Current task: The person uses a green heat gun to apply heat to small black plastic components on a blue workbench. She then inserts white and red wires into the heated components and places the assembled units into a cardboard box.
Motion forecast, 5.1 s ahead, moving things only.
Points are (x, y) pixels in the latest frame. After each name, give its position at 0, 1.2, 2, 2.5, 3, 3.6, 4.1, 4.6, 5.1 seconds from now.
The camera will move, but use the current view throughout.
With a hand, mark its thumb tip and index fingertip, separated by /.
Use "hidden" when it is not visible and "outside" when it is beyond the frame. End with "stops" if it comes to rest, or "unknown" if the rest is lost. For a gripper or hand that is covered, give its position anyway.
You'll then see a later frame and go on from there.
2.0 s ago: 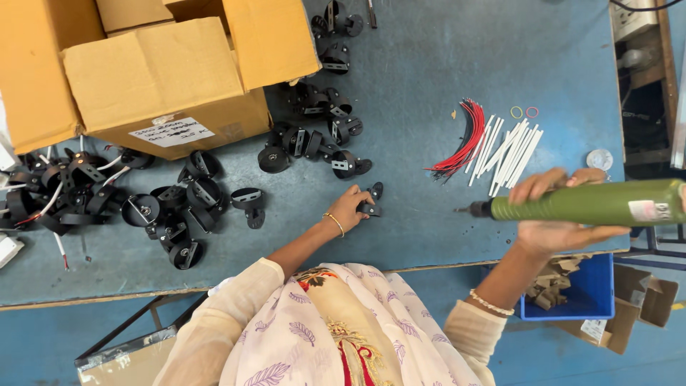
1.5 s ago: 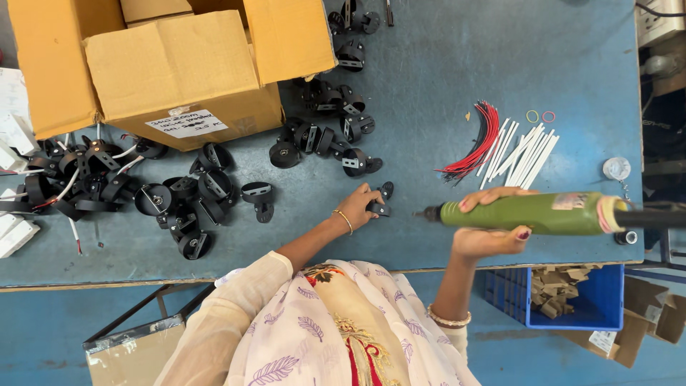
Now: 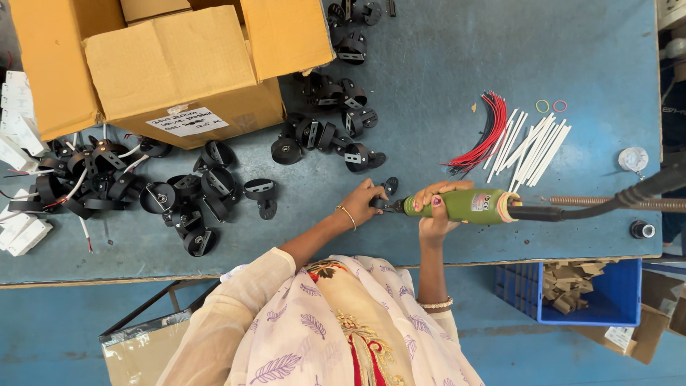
green electric screwdriver: (459, 206) (499, 202) (506, 194) (489, 182) (476, 173) (477, 180) (474, 177) (473, 184) (466, 190)
black round lamp mount with metal bracket: (384, 197) (390, 197) (398, 202) stops
left hand: (381, 213)/(384, 199) (383, 207)/(386, 191) (397, 217)/(403, 200) stops
right hand: (437, 195)/(446, 189) (502, 216)/(490, 177) (509, 211)/(493, 177) (490, 194)/(475, 174) (471, 167)/(456, 169) (479, 173)/(462, 170) (478, 186)/(468, 163) (477, 191)/(468, 167) (475, 190)/(465, 169)

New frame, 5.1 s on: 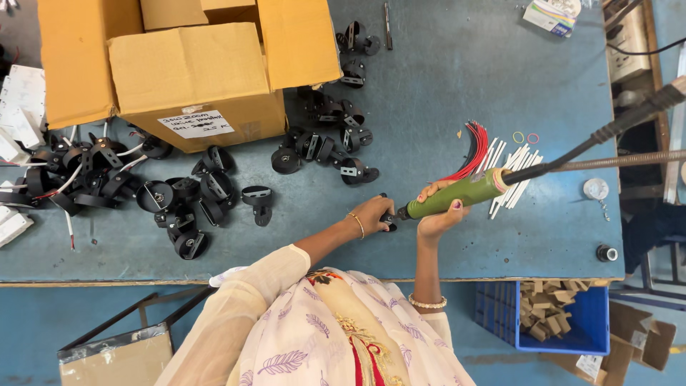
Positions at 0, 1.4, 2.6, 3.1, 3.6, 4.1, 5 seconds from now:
green electric screwdriver: (453, 194) hidden (645, 192) stops
black round lamp mount with metal bracket: (388, 217) (243, 247) (187, 271) (203, 270) (219, 284) (234, 274) (278, 218)
left hand: (388, 230)/(388, 214) (237, 252)/(226, 235) (194, 299)/(191, 246) (206, 300)/(216, 248) (226, 312)/(238, 254) (235, 303)/(251, 246) (286, 235)/(281, 203)
right hand: (460, 201)/(450, 184) (255, 252)/(256, 241) (193, 281)/(202, 265) (213, 279)/(219, 270) (224, 292)/(235, 283) (241, 281)/(246, 274) (459, 144)/(514, 146)

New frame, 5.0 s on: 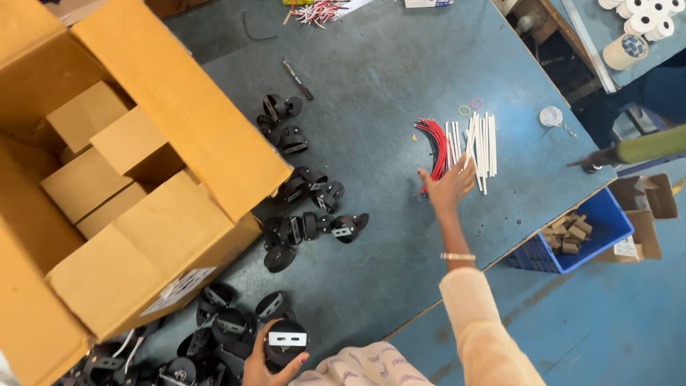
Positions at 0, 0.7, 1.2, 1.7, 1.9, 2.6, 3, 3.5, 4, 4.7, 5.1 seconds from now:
black round lamp mount with metal bracket: (286, 342) (294, 322) (284, 329) (265, 369) outside outside outside outside outside outside outside
bundle of red wires and white sleeves: (461, 148) (481, 151) (470, 162) (451, 190) (429, 210) (268, 298) (160, 357) outside outside outside outside
left hand: (304, 356)/(281, 322) (310, 333)/(288, 304) (303, 341)/(278, 310) (286, 382)/(258, 348) outside outside outside outside outside outside outside
right hand: (417, 170)/(466, 153) (468, 147)/(502, 142) (466, 152)/(479, 149) (435, 173)/(448, 174) (427, 184)/(425, 183) unknown

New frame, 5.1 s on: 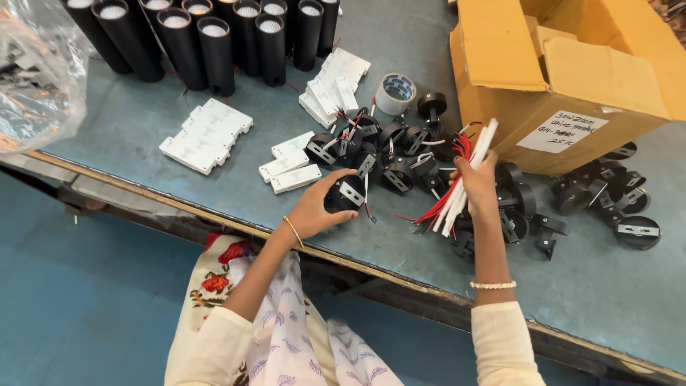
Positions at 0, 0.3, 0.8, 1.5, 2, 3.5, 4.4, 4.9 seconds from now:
black round lamp mount with metal bracket: (346, 196) (335, 185) (351, 218) (356, 240) (354, 243) (318, 204) (311, 199) (308, 201)
bundle of red wires and white sleeves: (459, 182) (436, 165) stops
single white sleeve tube: hidden hidden (455, 204) (491, 251) (465, 259) (405, 262) (380, 248) (383, 241)
left hand: (355, 218)/(355, 172) (345, 205)/(338, 163) (365, 242)/(354, 194) (367, 254)/(365, 211) (366, 257)/(366, 215) (283, 200)/(338, 203) (279, 195)/(322, 195) (278, 205)/(310, 181)
right hand: (457, 158)/(474, 148) (467, 157)/(478, 149) (430, 196)/(433, 204) (428, 247)/(421, 240) (383, 252)/(382, 242) (354, 239)/(360, 227) (361, 242)/(367, 236) (378, 235)/(376, 238)

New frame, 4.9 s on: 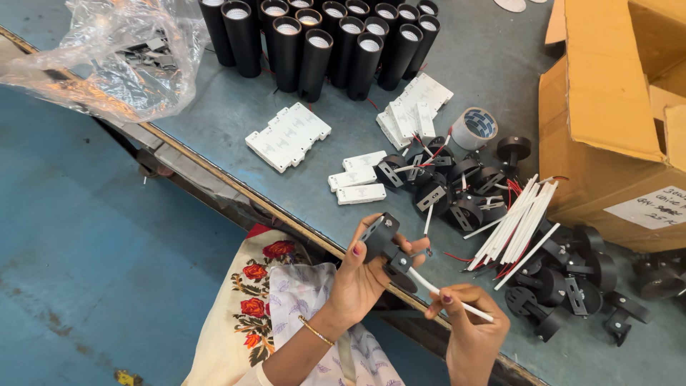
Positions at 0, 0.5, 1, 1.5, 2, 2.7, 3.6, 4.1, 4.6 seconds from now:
black round lamp mount with metal bracket: (384, 242) (403, 283) (410, 298) (412, 325) (392, 297) (385, 262) (394, 276) (399, 287) (396, 300)
single white sleeve tube: (450, 297) (434, 313) (421, 305) (407, 297) (393, 287) (394, 267) (401, 259) (410, 273) (411, 288)
single red wire: hidden hidden hidden hidden hidden hidden (451, 260) (480, 249) (432, 281)
left hand: (355, 242)/(385, 220) (404, 324)/(412, 254) (411, 345)/(423, 263) (400, 376)/(432, 301) (379, 333)/(411, 266) (370, 279)/(401, 233) (403, 302)/(403, 254) (404, 319)/(413, 270) (401, 336)/(412, 284)
right hand: (446, 289)/(442, 292) (437, 326)/(435, 308) (428, 303)/(425, 296) (422, 322)/(420, 311) (407, 318)/(403, 307) (421, 292)/(411, 284) (452, 271)/(457, 259) (519, 243)/(510, 243) (447, 282)/(435, 272)

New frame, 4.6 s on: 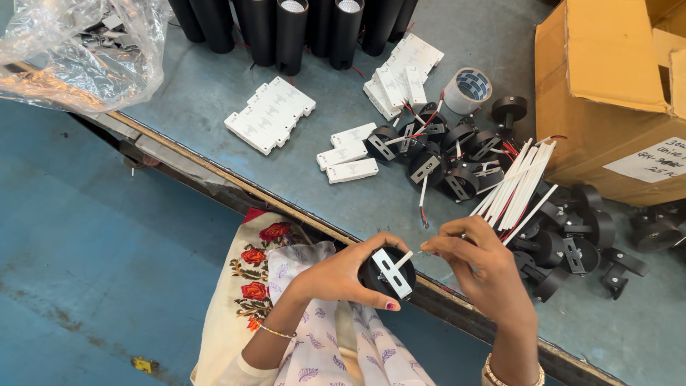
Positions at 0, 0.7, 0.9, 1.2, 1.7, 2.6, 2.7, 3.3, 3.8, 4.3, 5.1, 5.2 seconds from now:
black round lamp mount with metal bracket: (388, 273) (388, 281) (385, 274) (389, 277) (389, 277) (385, 263) (387, 264) (383, 261) (380, 258) (387, 261) stops
single white sleeve tube: (403, 261) (404, 269) (402, 262) (406, 266) (405, 266) (402, 252) (404, 253) (397, 249) (394, 246) (401, 248) stops
single red wire: (424, 252) (420, 259) (425, 254) (421, 259) (419, 259) (422, 245) (419, 246) (409, 241) (410, 234) (417, 236) stops
left hand: (394, 309)/(405, 256) (393, 317)/(406, 262) (390, 309)/(403, 258) (394, 312)/(406, 262) (394, 312)/(405, 263) (392, 293)/(402, 250) (393, 293)/(403, 250) (389, 288)/(399, 248) (387, 284)/(397, 245) (394, 286)/(403, 248) stops
right hand: (441, 252)/(428, 243) (421, 266)/(412, 242) (431, 271)/(426, 250) (429, 268)/(422, 257) (430, 265)/(423, 256) (439, 249)/(437, 239) (431, 250)/(424, 242) (417, 245)/(409, 235) (424, 234)/(419, 217) (462, 222)/(459, 207) (488, 238)/(493, 242) (488, 238)/(490, 244)

